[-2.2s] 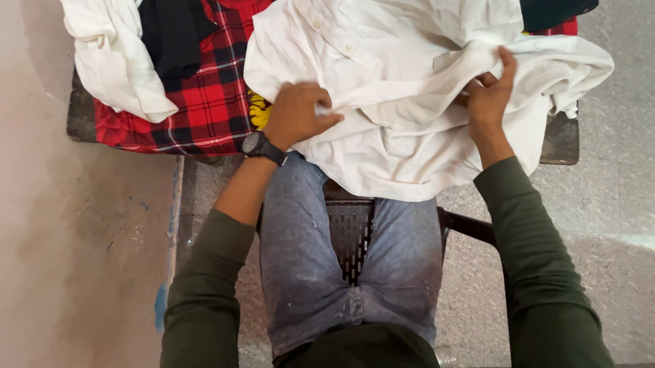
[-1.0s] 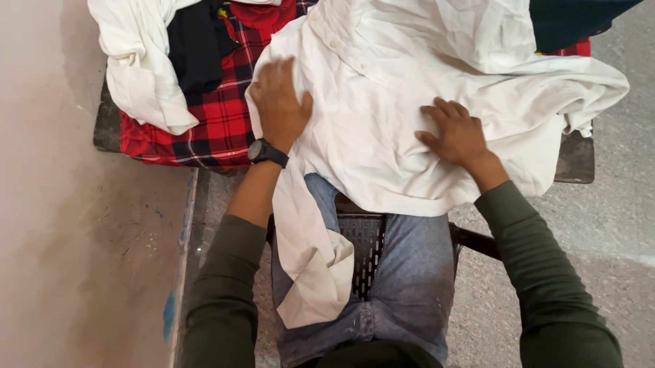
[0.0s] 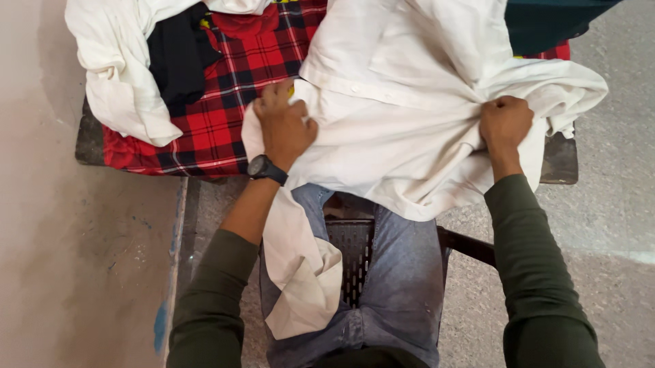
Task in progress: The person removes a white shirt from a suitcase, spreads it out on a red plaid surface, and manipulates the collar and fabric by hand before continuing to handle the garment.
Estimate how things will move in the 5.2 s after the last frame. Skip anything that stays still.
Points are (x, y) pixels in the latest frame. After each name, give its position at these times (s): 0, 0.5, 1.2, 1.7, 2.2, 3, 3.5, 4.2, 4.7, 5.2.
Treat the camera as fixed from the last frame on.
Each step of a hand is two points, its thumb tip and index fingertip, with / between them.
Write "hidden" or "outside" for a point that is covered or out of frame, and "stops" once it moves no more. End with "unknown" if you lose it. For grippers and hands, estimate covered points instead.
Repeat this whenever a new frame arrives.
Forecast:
left hand: (307, 115)/(299, 116) (314, 115)/(299, 114) (337, 129)/(322, 97) (290, 90)/(282, 89) (328, 119)/(318, 111) (316, 99)/(303, 86) (344, 124)/(342, 108) (366, 138)/(363, 123) (363, 132)/(358, 111) (374, 150)/(377, 142)
right hand: (488, 105)/(489, 103) (407, 133)/(403, 111) (416, 128)/(409, 116) (408, 130)/(407, 117) (399, 127)/(406, 117) (402, 131)/(408, 119) (389, 136)/(392, 115) (384, 128)/(381, 121) (375, 135)/(375, 128) (388, 128)/(386, 122)

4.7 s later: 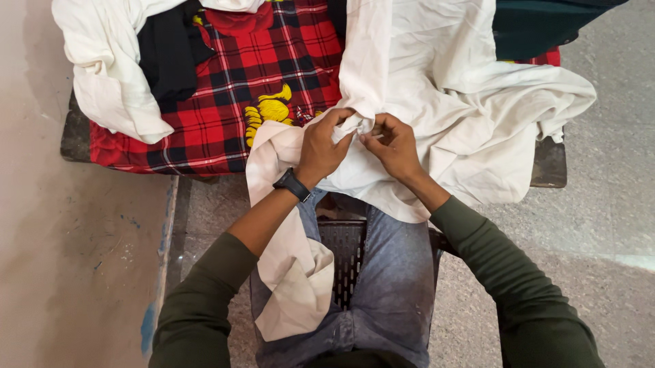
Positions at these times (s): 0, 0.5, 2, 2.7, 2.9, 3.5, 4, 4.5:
left hand: (354, 132)/(349, 111) (365, 149)/(369, 141) (358, 143)/(353, 143) (357, 146)/(358, 141) (357, 146)/(360, 139) (352, 148)/(359, 136) (356, 148)/(360, 136) (359, 144)/(362, 134)
right hand: (367, 135)/(367, 128) (380, 128)/(378, 123) (366, 143)/(371, 133) (370, 139)/(371, 136) (371, 138)/(371, 138) (368, 141)/(369, 137) (370, 136)/(369, 134) (372, 134)/(370, 137)

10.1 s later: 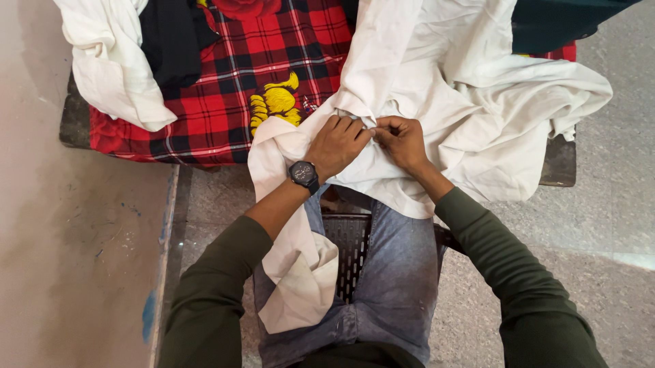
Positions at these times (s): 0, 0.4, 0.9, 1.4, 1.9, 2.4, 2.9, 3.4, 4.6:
left hand: (365, 137)/(364, 133) (361, 135)/(359, 131) (360, 136)/(360, 130) (359, 135)/(360, 129) (364, 136)/(361, 131) (368, 135)/(360, 131) (363, 135)/(360, 131) (359, 139)/(359, 126) (359, 134)/(358, 121)
right hand: (374, 130)/(371, 127) (373, 128)/(371, 129) (373, 127)/(371, 129) (373, 127)/(372, 131) (372, 126)/(371, 131) (372, 127)/(374, 136) (382, 119)/(379, 126) (394, 112)/(394, 103) (369, 140)/(368, 124)

